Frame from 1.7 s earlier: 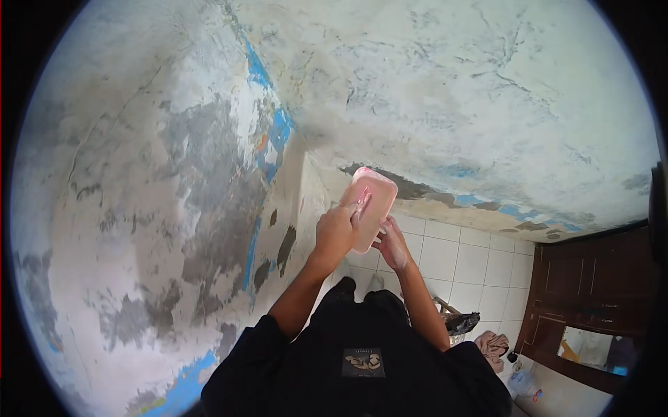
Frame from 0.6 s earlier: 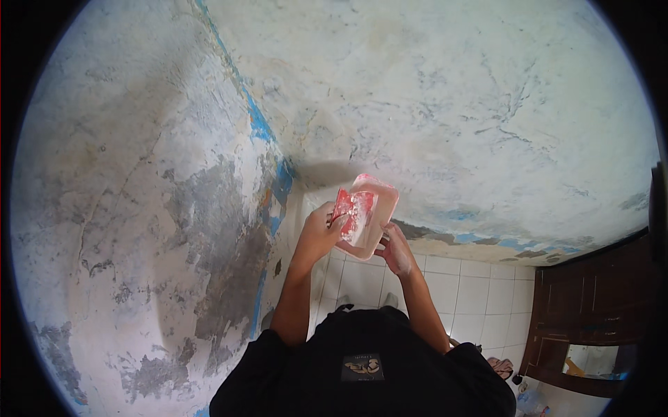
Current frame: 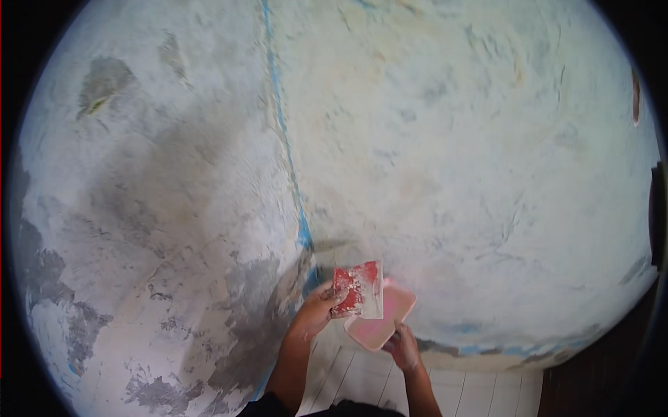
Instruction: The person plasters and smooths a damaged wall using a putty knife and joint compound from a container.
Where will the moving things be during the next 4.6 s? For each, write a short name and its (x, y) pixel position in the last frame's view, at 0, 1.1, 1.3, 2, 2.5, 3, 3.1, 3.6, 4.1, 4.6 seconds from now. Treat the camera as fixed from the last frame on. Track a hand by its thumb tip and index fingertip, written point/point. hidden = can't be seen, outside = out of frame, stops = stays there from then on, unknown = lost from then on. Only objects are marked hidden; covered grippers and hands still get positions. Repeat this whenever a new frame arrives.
red plastic putty scraper: (358, 290) outside outside outside outside (438, 46) outside (424, 17) (377, 131) (382, 315)
pink rectangular compound container: (380, 315) (373, 320) (371, 324) (373, 326) (380, 332) (380, 324) (381, 323) (380, 327) (384, 322) (398, 321)
left hand: (345, 291)/(349, 282) outside outside (369, 14)/outside (435, 3)/outside (416, 73)/(443, 41) (364, 11)/outside (406, 51)/(435, 25) (362, 151)/(378, 117) (370, 328)/(377, 314)
right hand: (400, 322)/(392, 322) (391, 326)/(384, 326) (389, 326)/(383, 330) (392, 331)/(383, 332) (396, 337)/(390, 337) (394, 331)/(384, 327) (393, 330)/(387, 327) (394, 336)/(390, 334) (401, 331)/(394, 330) (412, 331)/(407, 324)

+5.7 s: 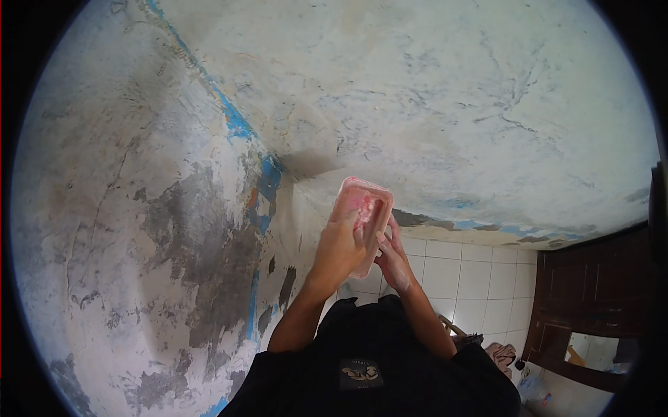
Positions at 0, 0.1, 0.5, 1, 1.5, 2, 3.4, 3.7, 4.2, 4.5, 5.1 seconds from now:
red plastic putty scraper: (361, 214) (358, 208) (366, 218) (385, 224) (383, 225) (367, 217) (365, 221) (353, 216) (353, 221) (351, 210) outside
pink rectangular compound container: (360, 224) (360, 225) (365, 219) (367, 220) (365, 221) (374, 219) (367, 224) (373, 222) (369, 222) (377, 214) (377, 200)
left hand: (361, 229)/(360, 211) (353, 227)/(351, 215) (349, 231)/(351, 215) (378, 243)/(379, 232) (375, 244)/(374, 237) (359, 230)/(361, 225) (356, 232)/(357, 225) (344, 226)/(349, 212) (342, 233)/(347, 221) (341, 219)/(341, 203) (275, 16)/outside
right hand: (380, 234)/(386, 212) (381, 234)/(386, 212) (387, 231)/(391, 210) (392, 233)/(394, 209) (388, 235)/(393, 212) (391, 234)/(396, 212) (389, 234)/(386, 214) (393, 234)/(392, 214) (389, 232)/(393, 214) (398, 223)/(407, 210) (401, 214)/(414, 199)

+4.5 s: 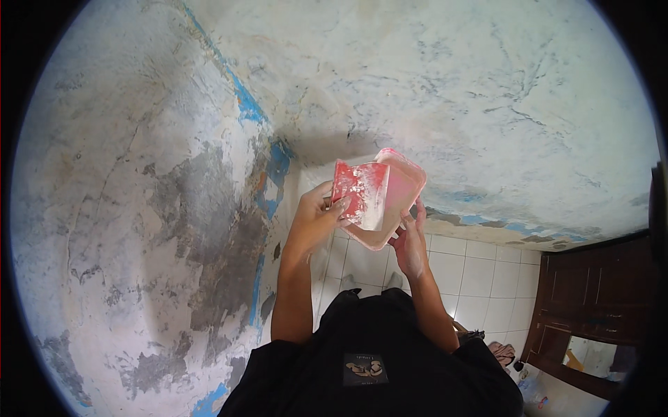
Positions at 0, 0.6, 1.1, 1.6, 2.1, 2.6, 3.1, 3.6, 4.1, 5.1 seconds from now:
red plastic putty scraper: (360, 194) outside hidden hidden hidden hidden hidden hidden hidden hidden
pink rectangular compound container: (386, 199) (387, 185) (394, 190) (405, 202) (402, 200) (394, 199) (384, 202) (377, 207) (370, 213) (416, 218)
left hand: (350, 202)/(350, 186) outside unknown
right hand: (408, 208)/(416, 197) (410, 199)/(423, 186) (420, 206)/(431, 191) (429, 215)/(441, 198) (426, 213)/(438, 196) (419, 209)/(432, 191) (411, 214)/(419, 194) (403, 216)/(412, 195) (397, 222)/(403, 201) (445, 228)/(448, 209)

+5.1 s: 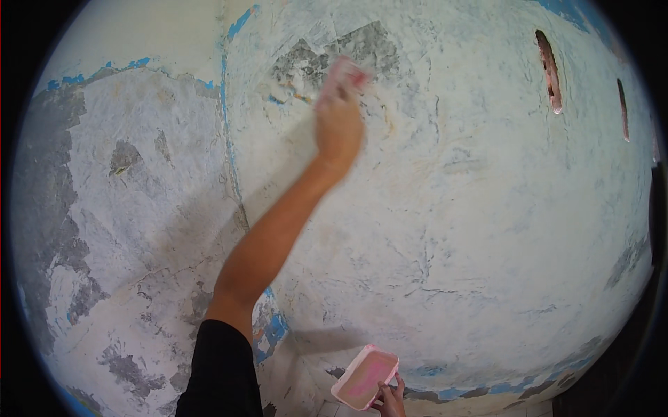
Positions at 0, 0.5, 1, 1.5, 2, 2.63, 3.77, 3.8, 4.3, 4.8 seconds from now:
red plastic putty scraper: (342, 83) (387, 80) (304, 35) (414, 48) (363, 75) (396, 69) (364, 379) (363, 377) (356, 387) (373, 383)
pink rectangular compound container: (365, 377) (364, 379) (367, 379) (368, 378) (374, 377) (386, 383) (368, 385) (368, 385) (368, 390) (382, 385)
left hand: (353, 97)/(350, 63) (387, 109)/(401, 77) (318, 68)/(316, 30) (400, 82)/(425, 43) (355, 101)/(380, 63) (391, 118)/(409, 80) (351, 388)/(354, 380) (350, 387)/(353, 378) (346, 393)/(350, 381) (363, 388)/(366, 379)
right hand: (385, 383)/(397, 374) (382, 384)/(392, 373) (387, 385)/(397, 373) (387, 382)/(396, 372) (391, 383)/(401, 372) (403, 389)/(412, 379) (379, 392)/(386, 382) (379, 392)/(385, 382) (382, 396)/(382, 391) (396, 391)/(393, 386)

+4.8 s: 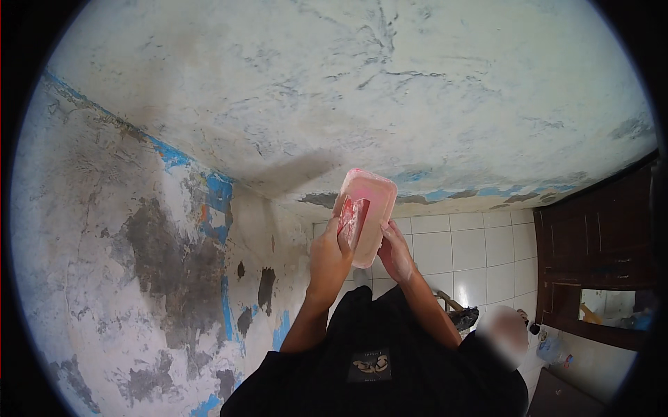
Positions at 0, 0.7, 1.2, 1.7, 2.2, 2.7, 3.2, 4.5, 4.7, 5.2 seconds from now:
red plastic putty scraper: (352, 222) (389, 199) (377, 201) (364, 203) (364, 200) (348, 189) (345, 186) hidden hidden hidden
pink rectangular compound container: (363, 217) (383, 199) (378, 202) (374, 204) (372, 199) (380, 192) (376, 187) (389, 187) (395, 189) (384, 198)
left hand: (342, 234)/(341, 218) (382, 203)/(379, 178) (382, 204)/(366, 184) (363, 216)/(359, 199) (354, 211)/(355, 197) (340, 203)/(339, 189) (330, 201)/(331, 187) unknown
right hand: (384, 224)/(376, 214) (407, 203)/(394, 198) (402, 204)/(384, 201) (396, 206)/(384, 206) (391, 204)/(385, 200) (398, 200)/(393, 193) (395, 197)/(393, 190) (409, 196)/(405, 196) (414, 201)/(409, 202) (405, 206)/(402, 202)

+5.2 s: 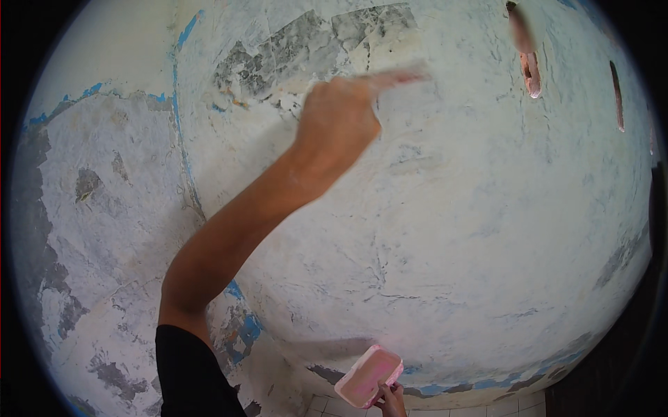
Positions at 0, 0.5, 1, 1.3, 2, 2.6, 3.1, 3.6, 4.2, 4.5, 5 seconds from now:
red plastic putty scraper: (395, 79) (365, 119) (419, 155) (340, 115) (344, 114) (344, 175) (276, 100) (291, 117) (266, 98) (375, 148) (323, 159)
left hand: (362, 100)/(407, 72) (341, 149)/(372, 114) (394, 169)/(419, 138) (337, 146)/(350, 111) (336, 149)/(357, 102) (336, 205)/(356, 171) (279, 132)/(286, 91) (305, 152)/(303, 117) (269, 133)/(278, 85) (352, 175)/(372, 135) (313, 193)/(323, 151)

